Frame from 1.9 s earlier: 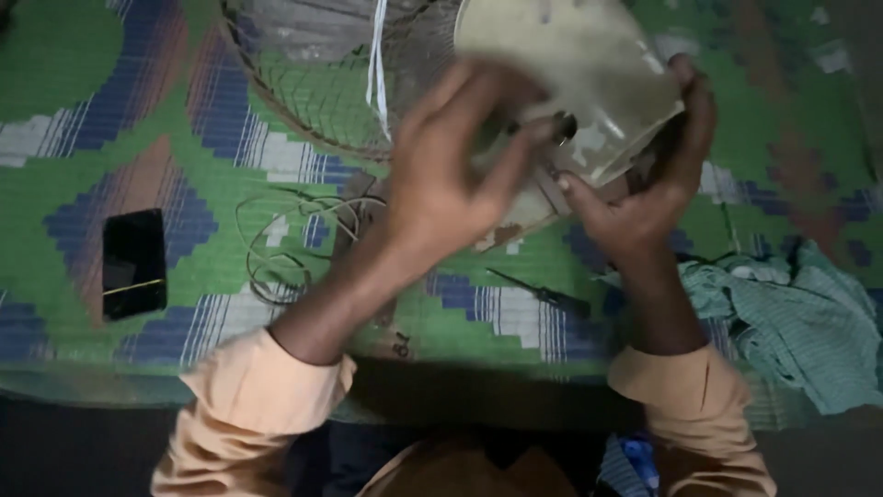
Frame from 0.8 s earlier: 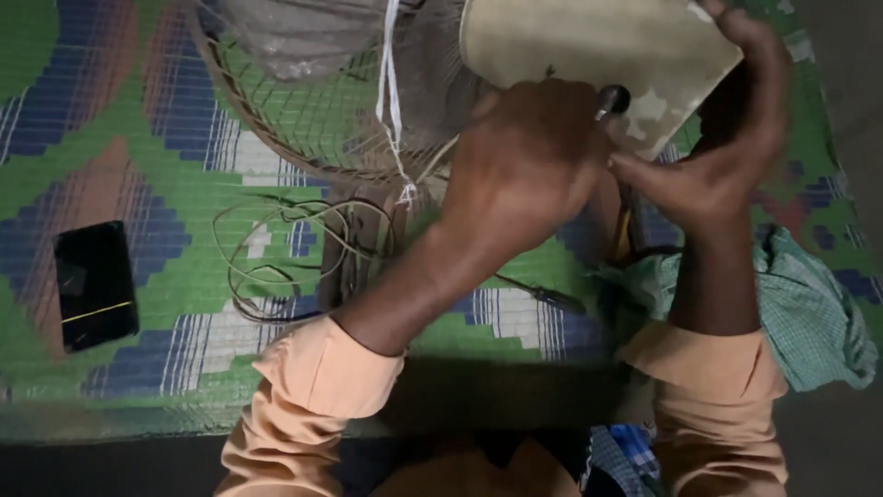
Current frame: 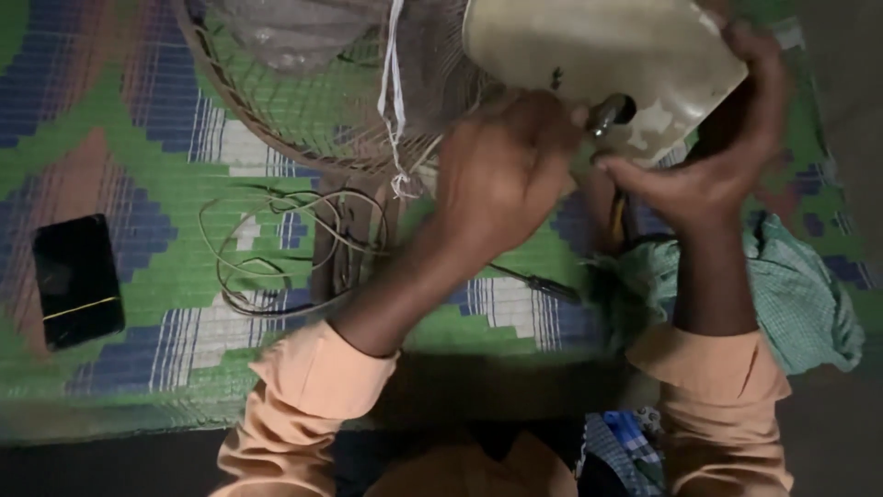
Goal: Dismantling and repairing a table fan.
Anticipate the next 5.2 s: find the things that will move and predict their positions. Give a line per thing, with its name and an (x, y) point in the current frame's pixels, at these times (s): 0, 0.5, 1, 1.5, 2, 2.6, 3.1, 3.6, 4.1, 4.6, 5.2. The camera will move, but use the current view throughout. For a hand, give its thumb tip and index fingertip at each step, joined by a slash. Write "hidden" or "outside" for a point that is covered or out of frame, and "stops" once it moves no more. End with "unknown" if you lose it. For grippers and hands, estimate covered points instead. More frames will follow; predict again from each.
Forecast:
table fan with cream motor housing: (531, 48) (538, 41) (560, 37) (554, 36) (562, 30) (580, 34) (573, 29) (577, 23) (564, 27) (556, 21) (551, 26)
left hand: (583, 147)/(564, 127) (614, 147)/(594, 123) (604, 153)/(575, 145) (592, 156)/(559, 147) (576, 139)/(570, 174) (610, 172)/(583, 162) (616, 170)/(580, 184) (630, 140)/(597, 168) (632, 138)/(594, 151) (619, 123)/(585, 140) (587, 131)/(595, 158)
right hand: (597, 162)/(718, 49) (598, 159)/(712, 56) (585, 169)/(701, 74) (580, 165)/(697, 73) (595, 174)/(725, 67) (599, 179)/(727, 73) (606, 167)/(724, 74) (602, 141)/(765, 54) (616, 156)/(730, 36) (593, 137)/(717, 37) (588, 138)/(715, 42)

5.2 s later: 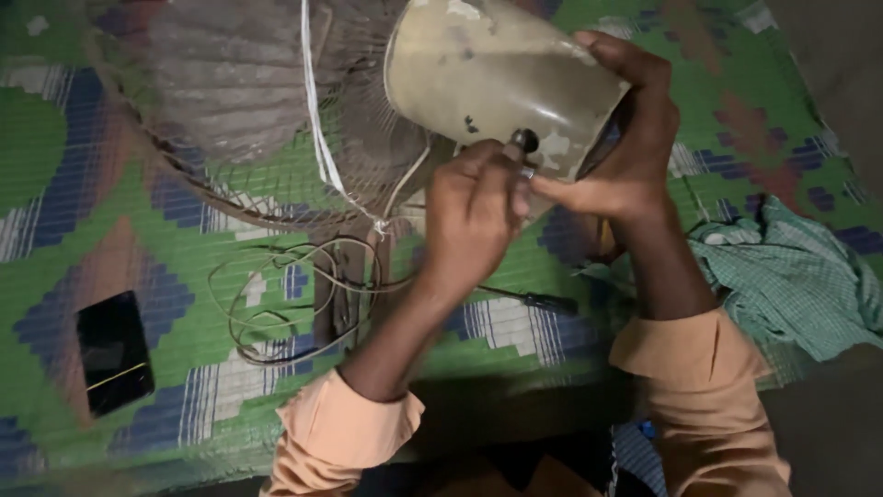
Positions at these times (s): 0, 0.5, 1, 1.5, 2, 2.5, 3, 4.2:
left hand: (508, 157)/(524, 178) (518, 152)/(500, 167) (497, 149)/(519, 172) (504, 151)/(518, 175) (490, 176)/(515, 191) (557, 165)/(516, 160) (494, 144)/(515, 168) (458, 234)/(471, 247)

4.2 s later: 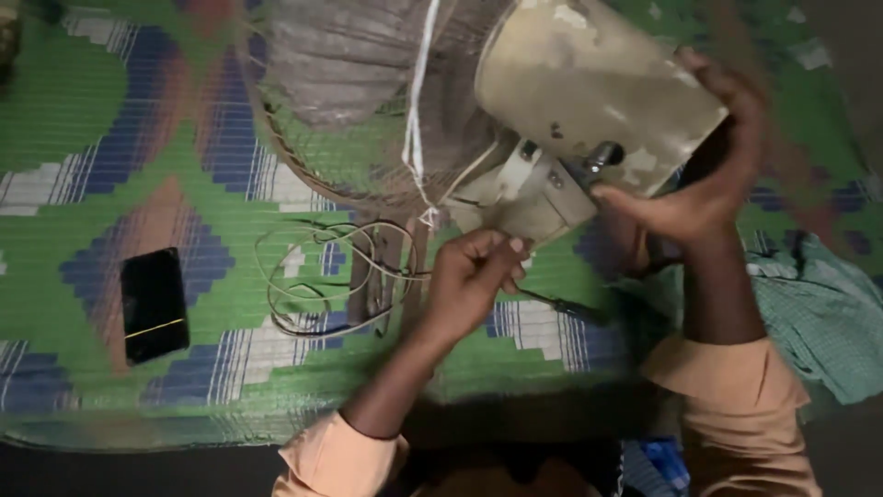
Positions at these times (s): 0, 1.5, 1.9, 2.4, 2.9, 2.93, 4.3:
table fan with cream motor housing: (545, 80) (556, 94) (566, 85) (562, 76) (519, 80) (518, 79) (568, 78)
left hand: (516, 243)/(524, 257) (541, 228)/(511, 152) (638, 235)/(550, 106) (528, 221)/(483, 101) (486, 193)/(414, 94) (485, 192)/(417, 95) (522, 233)/(422, 87)
right hand: (598, 183)/(713, 77) (589, 191)/(750, 105) (592, 213)/(648, 120) (556, 243)/(621, 165) (547, 179)/(530, 158) (544, 181)/(528, 158) (759, 166)/outside

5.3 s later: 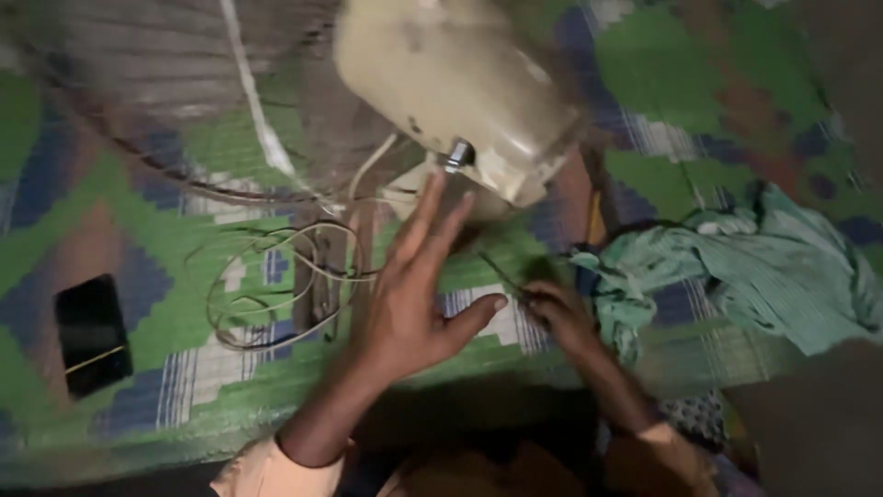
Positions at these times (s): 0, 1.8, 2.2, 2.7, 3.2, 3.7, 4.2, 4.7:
table fan with cream motor housing: (407, 66) (468, 52) (465, 48) (483, 40) (462, 37) (416, 43) (411, 41) (403, 39)
black-handled screwdriver: (519, 290) hidden (764, 121) (721, 90) (656, 42) (620, 72) (652, 44) (609, 132)
left hand: (497, 296)/(453, 183) (488, 152)/outside (491, 162)/outside (481, 146)/outside (488, 182)/outside (504, 189)/(437, 144) (485, 147)/(448, 157) (471, 144)/(427, 137)

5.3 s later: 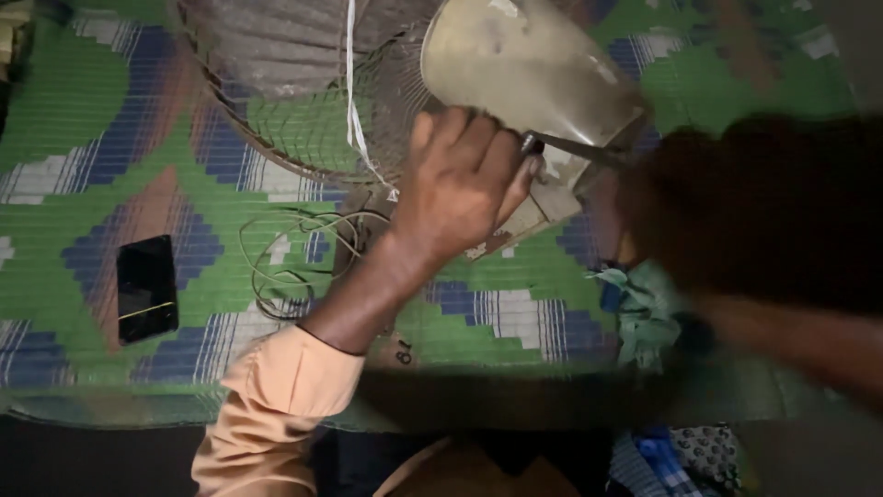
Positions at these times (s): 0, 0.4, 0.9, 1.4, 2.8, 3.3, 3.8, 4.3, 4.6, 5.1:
table fan with cream motor housing: (483, 62) (471, 78) (481, 77) (487, 67) (487, 73) (511, 81) (512, 84) (519, 82) (523, 84) (515, 86)
black-handled screwdriver: (607, 159) (609, 142) (580, 151) (596, 149) (591, 218) (585, 181) (580, 173) (587, 181) (569, 180) (553, 178)
left hand: (536, 165)/(510, 151) (520, 173)/(502, 173) (490, 159)/(499, 201) (506, 156)/(496, 168) (508, 158)/(526, 188) (481, 156)/(499, 184) (502, 191)/(475, 154) (507, 193)/(468, 178) (503, 189)/(463, 169) (473, 172)/(468, 184)
right hand: (660, 228)/(654, 191) (650, 182)/(635, 161) (644, 187)/(631, 163) (671, 198)/(636, 154) (634, 322)/(627, 261) (662, 257)/(624, 192) (656, 248)/(619, 191) (623, 231)/(612, 198) (600, 231)/(603, 199) (582, 216)/(579, 183)

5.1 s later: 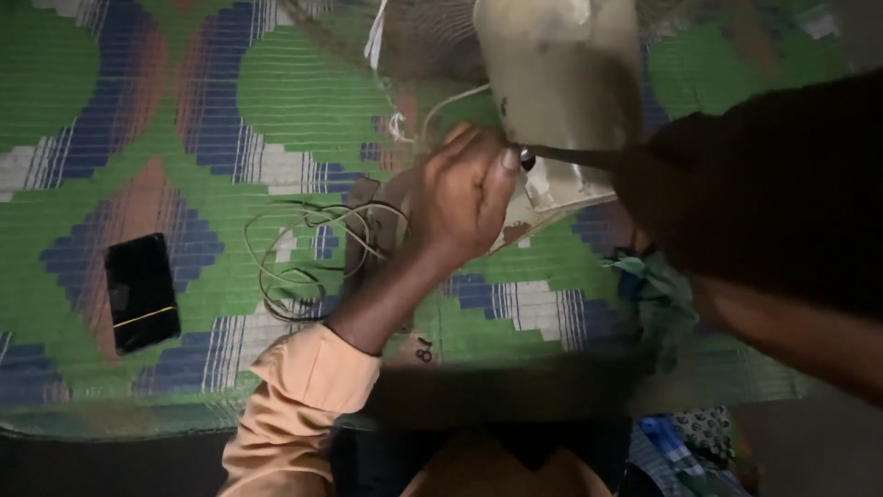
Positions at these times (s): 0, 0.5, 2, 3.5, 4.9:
table fan with cream motor housing: (555, 58) (568, 51) (548, 50) (523, 58) (523, 58)
black-handled screwdriver: (596, 159) (579, 146) (599, 278) (636, 292) (552, 314)
left hand: (512, 154)/(501, 167) (497, 130)/(488, 168) (596, 145)/(577, 142) (541, 200)/(545, 186) (514, 282)/(517, 263)
right hand: (628, 200)/(625, 164) (646, 205)/(629, 168) (587, 317)/(611, 273) (645, 297)/(639, 274) (550, 325)/(567, 310)

